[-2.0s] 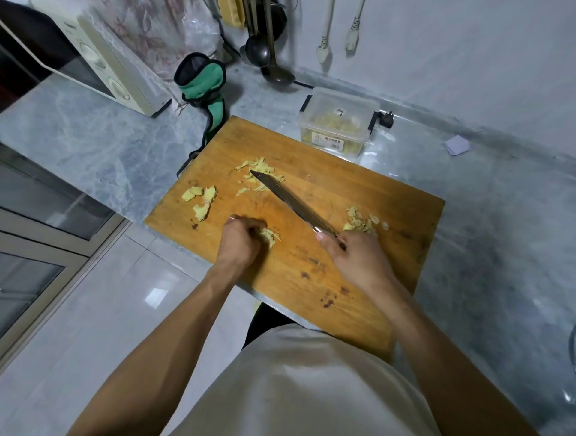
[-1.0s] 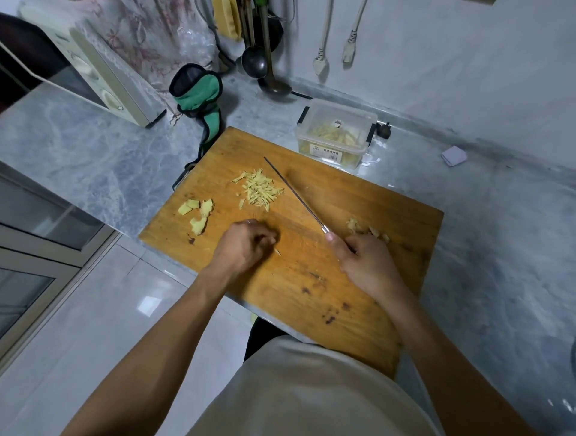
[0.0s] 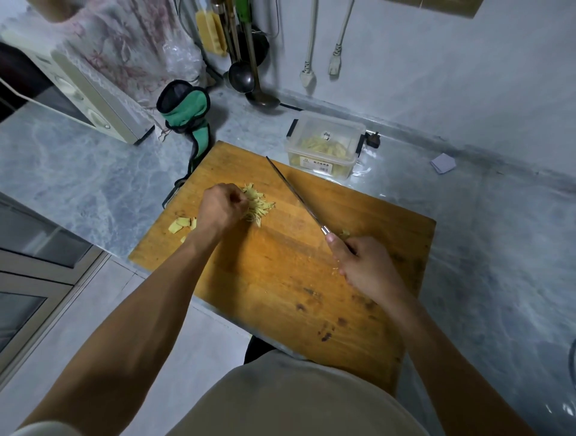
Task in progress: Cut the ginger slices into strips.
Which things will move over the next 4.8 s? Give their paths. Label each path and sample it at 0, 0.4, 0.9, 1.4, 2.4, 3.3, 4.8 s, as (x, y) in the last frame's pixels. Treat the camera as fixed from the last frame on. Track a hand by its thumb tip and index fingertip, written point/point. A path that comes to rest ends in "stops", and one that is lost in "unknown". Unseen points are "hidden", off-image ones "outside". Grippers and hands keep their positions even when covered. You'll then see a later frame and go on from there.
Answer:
kitchen knife: (310, 210) (295, 217) (253, 228) (267, 230) (276, 237) (264, 235) (260, 279)
ginger slice: (184, 239) (184, 239) (184, 239) (170, 248) (225, 279) (227, 280) (246, 281)
ginger slice: (184, 221) (184, 221) (184, 221) (184, 221) (184, 221) (226, 269) (242, 273)
left hand: (241, 200)/(245, 204) (227, 205)/(225, 192) (190, 250)/(187, 244) (175, 247)/(180, 252) (183, 243)/(184, 235) (227, 273)/(224, 274) (244, 271)/(246, 282)
right hand: (327, 231)/(338, 264) (314, 235)/(327, 269) (272, 243)/(289, 275) (284, 250)/(297, 281) (292, 258)/(303, 288) (281, 255)/(294, 285) (282, 284)/(312, 307)

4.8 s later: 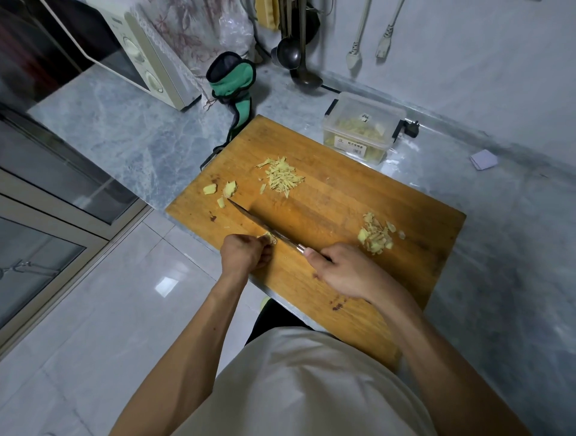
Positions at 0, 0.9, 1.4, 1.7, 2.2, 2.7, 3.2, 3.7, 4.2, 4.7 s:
kitchen knife: (284, 238) (277, 241) (271, 246) (270, 245) (270, 245) (269, 244) (267, 243) stops
left hand: (268, 235)/(268, 246) (265, 250)/(269, 241) (265, 252)/(269, 247) (267, 253)/(269, 248) (267, 252)/(267, 253) (266, 250)/(269, 252) (266, 247)/(268, 252) (265, 250)/(268, 250) stops
right hand: (303, 246)/(329, 272) (299, 246)/(326, 279) (292, 254)/(318, 284) (291, 254)/(316, 284) (288, 255)/(307, 281) (289, 254)/(314, 286) (286, 253)/(308, 279) (288, 251)/(313, 281) (283, 250)/(307, 279) (285, 252)/(312, 281)

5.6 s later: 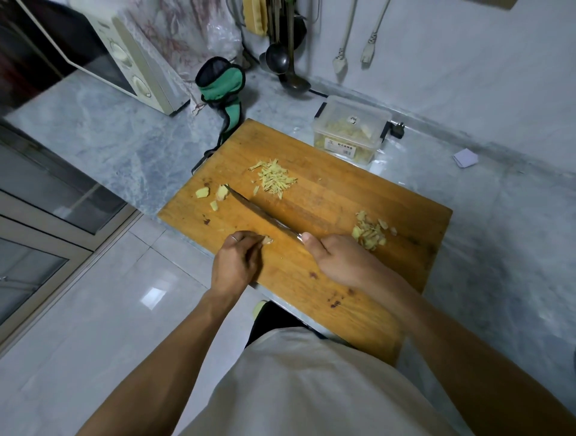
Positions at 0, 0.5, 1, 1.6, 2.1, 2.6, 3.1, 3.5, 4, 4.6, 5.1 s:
kitchen knife: (283, 227) (268, 244) (266, 243) (285, 230) (284, 238) (281, 236) (264, 242) stops
left hand: (256, 246)/(260, 237) (255, 250)/(263, 244) (251, 259)/(261, 247) (259, 242)/(266, 233) (257, 240)/(265, 235) (252, 250)/(261, 242) (251, 259)/(262, 247) stops
right hand: (303, 230)/(329, 265) (288, 248)/(319, 276) (284, 250)/(311, 278) (305, 236)/(329, 272) (303, 242)/(326, 277) (299, 240)/(326, 276) (284, 249)/(311, 286) (282, 247)/(306, 286) (280, 252)/(297, 283) (279, 247)/(303, 284) (282, 249)/(308, 287)

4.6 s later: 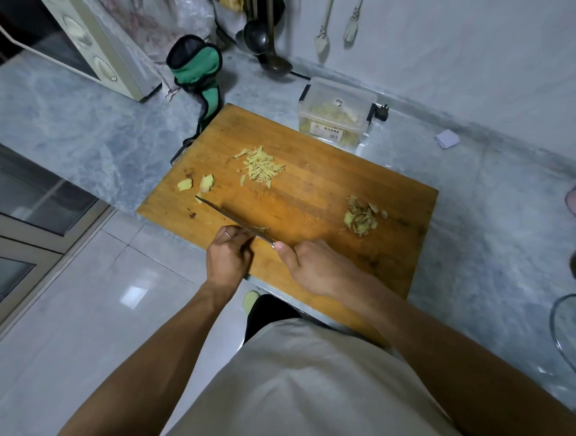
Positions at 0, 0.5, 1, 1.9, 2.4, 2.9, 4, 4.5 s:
kitchen knife: (256, 232) (258, 233) (253, 233) (248, 227) (256, 222) (276, 223) (284, 223) (276, 225)
left hand: (240, 249)/(252, 235) (239, 252)/(251, 236) (238, 253)/(251, 237) (239, 253)/(250, 239) (242, 246)/(249, 234) (245, 223)/(245, 222) (240, 226)/(244, 225) (244, 234)/(251, 223)
right hand: (275, 238)/(302, 274) (279, 240)/(307, 276) (272, 243)/(296, 275) (266, 236)/(289, 270) (277, 224)/(305, 258) (293, 223)/(309, 262) (300, 224)/(316, 261) (293, 226)/(310, 265)

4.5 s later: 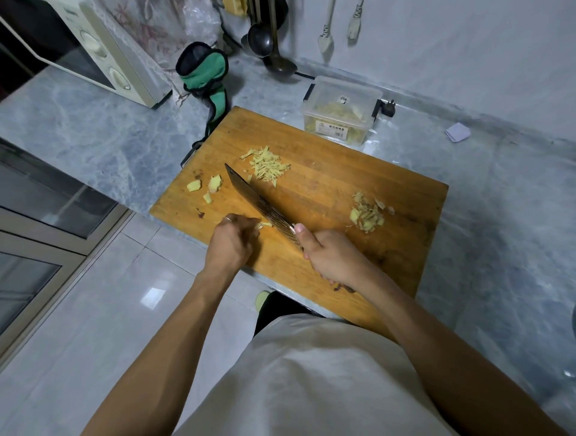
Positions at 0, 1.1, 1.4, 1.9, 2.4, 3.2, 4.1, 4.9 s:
kitchen knife: (279, 222) (284, 221) (273, 226) (263, 234) (262, 236) (265, 229) (270, 233) (268, 235)
left hand: (250, 232)/(257, 221) (259, 250)/(261, 238) (260, 253)/(261, 240) (258, 256)/(264, 241) (260, 252)/(262, 245) (252, 251)/(259, 240) (250, 252)/(261, 238) (250, 245)/(256, 238)
right hand: (296, 222)/(314, 262) (302, 216)/(328, 254) (294, 227)/(324, 259) (285, 236)/(318, 265) (283, 243)/(314, 273) (285, 232)/(317, 261) (293, 235)/(328, 263) (290, 238)/(324, 271)

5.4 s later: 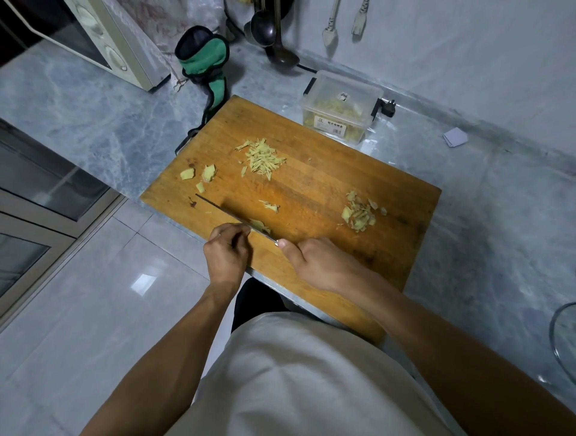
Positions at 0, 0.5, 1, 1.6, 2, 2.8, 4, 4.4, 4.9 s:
kitchen knife: (257, 230) (258, 230) (261, 231) (256, 227) (255, 227) (252, 228) (259, 222) (250, 226) (256, 217)
ginger slice: (258, 226) (258, 226) (258, 226) (259, 227) (258, 225) (256, 220) (260, 222) (262, 219) (264, 212)
right hand: (279, 236)/(308, 270) (280, 237)/(307, 272) (282, 235)/(313, 271) (278, 231)/(308, 264) (277, 231)/(310, 263) (265, 237)/(294, 268) (280, 226)/(313, 255) (269, 234)/(292, 272) (275, 222)/(306, 255)

